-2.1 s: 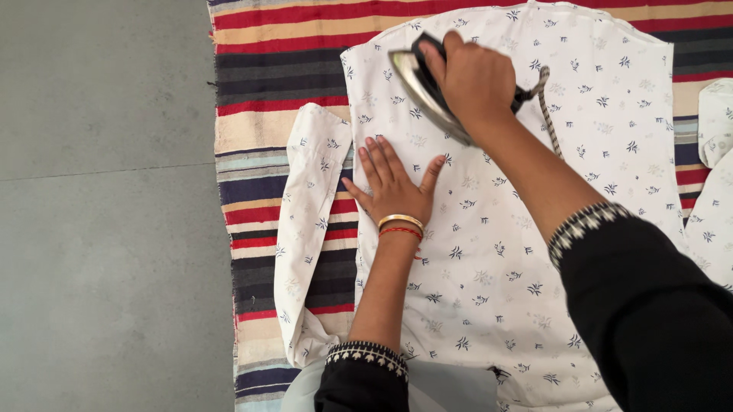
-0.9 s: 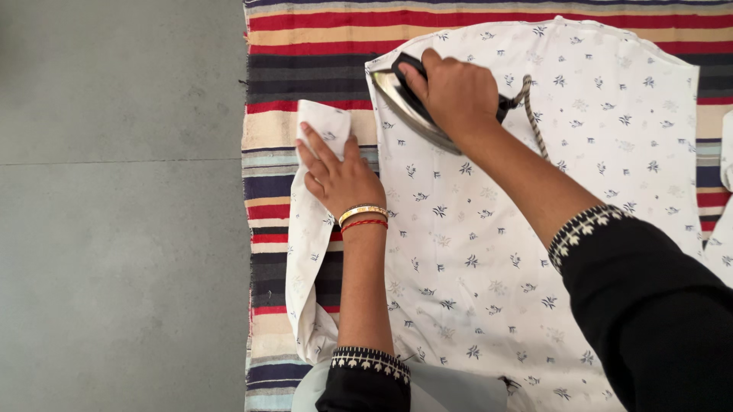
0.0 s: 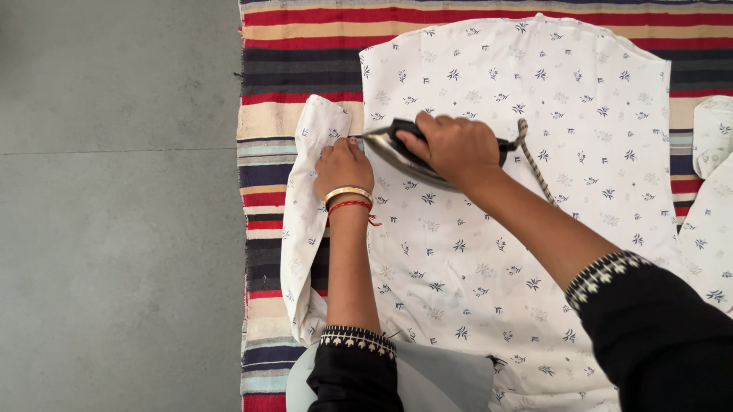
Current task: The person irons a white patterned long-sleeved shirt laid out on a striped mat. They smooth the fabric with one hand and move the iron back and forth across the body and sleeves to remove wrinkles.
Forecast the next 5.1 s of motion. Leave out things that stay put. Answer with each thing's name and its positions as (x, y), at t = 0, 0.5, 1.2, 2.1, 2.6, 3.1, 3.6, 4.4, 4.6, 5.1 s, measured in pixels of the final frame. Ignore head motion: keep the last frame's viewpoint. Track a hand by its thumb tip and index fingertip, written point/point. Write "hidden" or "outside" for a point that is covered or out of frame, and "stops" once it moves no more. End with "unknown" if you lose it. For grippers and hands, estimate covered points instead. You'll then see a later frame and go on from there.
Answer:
black and silver corded iron: (426, 153) (444, 200) (490, 193) (486, 177) (484, 196) (457, 103) (424, 133) (408, 77) (407, 80) (436, 148)
left hand: (353, 140)/(350, 147) (391, 154)/(356, 152) (392, 164)/(369, 161) (388, 162)/(369, 161) (378, 156)/(370, 160) (370, 156)/(364, 169) (368, 154)/(340, 153) (370, 157)/(341, 157) (368, 158)/(340, 158) (365, 149)/(355, 150)
right hand: (400, 134)/(432, 134) (406, 203)/(436, 191) (469, 201)/(495, 190) (462, 173)/(487, 168) (459, 204)/(486, 192) (434, 80)/(463, 82) (401, 121)/(430, 117) (380, 46)/(410, 48) (381, 48)/(410, 50) (411, 131)/(441, 130)

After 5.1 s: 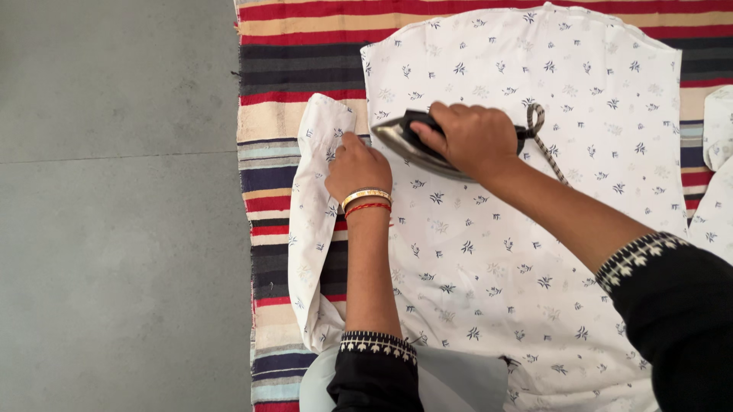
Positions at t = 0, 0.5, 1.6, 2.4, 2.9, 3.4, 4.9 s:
black and silver corded iron: (440, 144) (460, 207) (487, 78) (467, 93) (426, 80) (431, 101) (544, 282)
left hand: (366, 146)/(357, 148) (382, 127)/(378, 123) (455, 152)/(413, 119) (434, 148)/(406, 120) (421, 132)/(387, 114) (393, 105)/(363, 112) (524, 250)/(498, 217)
right hand: (415, 127)/(445, 126) (428, 216)/(457, 204) (464, 48)/(491, 49) (443, 73)/(472, 68) (401, 48)/(432, 53) (405, 71)/(437, 77) (499, 288)/(526, 273)

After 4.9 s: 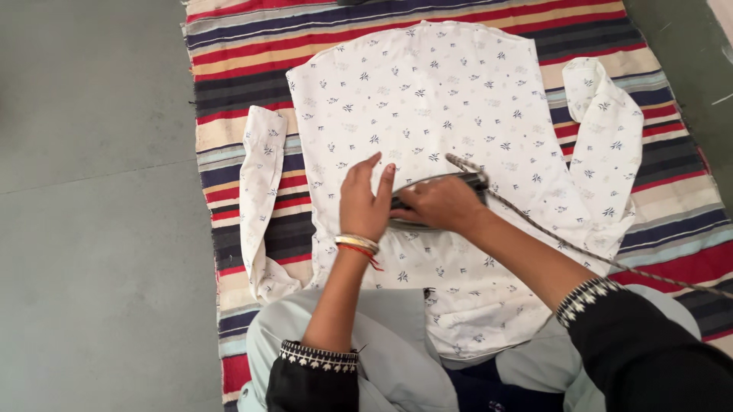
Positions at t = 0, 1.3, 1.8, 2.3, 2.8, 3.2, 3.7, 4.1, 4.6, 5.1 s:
black and silver corded iron: (429, 203) (468, 177) (503, 176) (514, 164) (468, 162) (453, 110) (441, 53) (441, 56) (491, 53) (509, 114)
left hand: (390, 166)/(376, 151) (409, 186)/(402, 161) (402, 189)/(383, 164) (400, 188)/(384, 162) (410, 153)/(398, 153) (436, 153)/(406, 122) (432, 145)/(406, 117) (426, 144)/(405, 116) (423, 145)/(406, 117) (433, 148)/(405, 117)
right hand: (397, 213)/(417, 200) (455, 160)/(471, 156) (493, 146)/(508, 147) (510, 130)/(523, 137) (446, 145)/(468, 140) (433, 91)/(456, 88) (425, 22)/(448, 26) (422, 32)/(444, 31) (478, 16)/(502, 21) (491, 91)/(509, 90)

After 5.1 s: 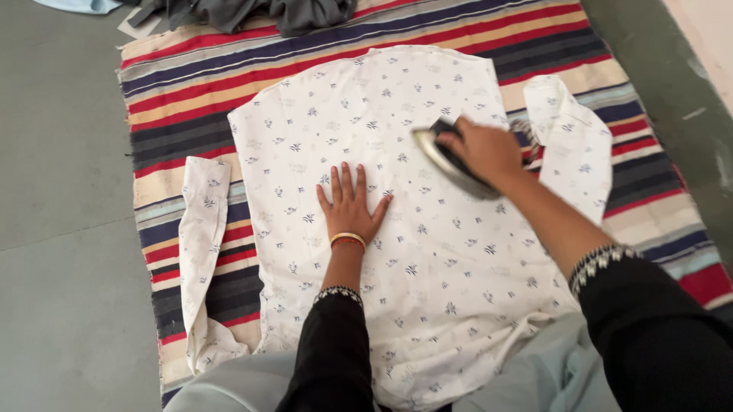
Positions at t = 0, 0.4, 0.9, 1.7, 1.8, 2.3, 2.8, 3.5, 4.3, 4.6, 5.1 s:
black and silver corded iron: (462, 159) (450, 213) (456, 123) (491, 102) (488, 115) (500, 182) (487, 188) (444, 177) (468, 231) (447, 186) (425, 146)
left hand: (388, 197)/(357, 166) (377, 184)/(368, 166) (406, 185)/(380, 155) (405, 183)/(382, 154) (406, 183)/(383, 154) (405, 179)/(385, 152) (404, 179)/(385, 153) (398, 177)/(374, 146) (393, 177)/(371, 147) (391, 177)/(370, 149) (394, 178)/(363, 149)
right hand: (440, 139)/(461, 133) (427, 198)/(456, 194) (434, 97)/(461, 97) (475, 72)/(502, 71) (471, 86)/(497, 86) (479, 157)/(509, 160) (466, 166)/(495, 168) (415, 169)/(442, 159) (442, 232)/(465, 216) (420, 178)/(450, 172) (399, 143)/(427, 129)

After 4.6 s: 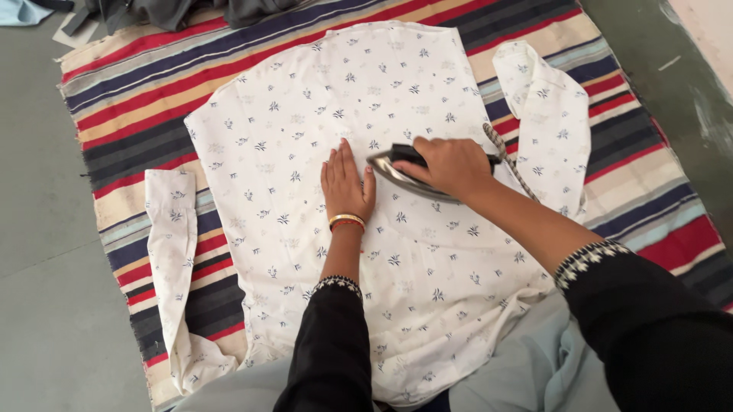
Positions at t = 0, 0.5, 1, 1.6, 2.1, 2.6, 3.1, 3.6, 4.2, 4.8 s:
black and silver corded iron: (425, 172) (398, 132) (398, 128) (378, 102) (344, 76) (339, 72) (348, 70) (403, 63) (467, 90) (469, 148)
right hand: (396, 168)/(426, 156) (370, 132)/(398, 114) (373, 129)/(397, 112) (351, 82)/(381, 79) (313, 47)/(342, 46) (307, 37)/(335, 37) (318, 34)/(346, 33) (381, 19)/(408, 25) (453, 49)/(478, 56) (453, 119)/(479, 125)

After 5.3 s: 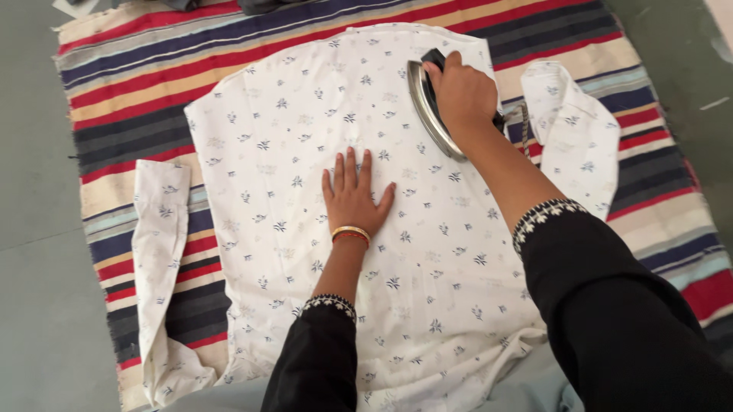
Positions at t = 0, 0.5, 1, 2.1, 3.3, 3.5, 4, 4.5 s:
black and silver corded iron: (443, 105) (395, 114) (411, 156) (475, 150) (462, 245) (444, 233) (429, 198) (415, 160)
left hand: (392, 185)/(365, 150) (390, 185)/(364, 151) (382, 181)/(354, 148) (376, 180)/(357, 151) (374, 181)/(358, 151) (372, 181)/(356, 149) (364, 182)/(341, 147) (363, 182)/(337, 148)
right hand: (426, 67)/(453, 77) (370, 83)/(398, 84) (386, 130)/(415, 132) (454, 121)/(484, 126) (437, 237)/(460, 227) (416, 221)/(443, 213) (398, 196)/(424, 184) (390, 142)/(417, 141)

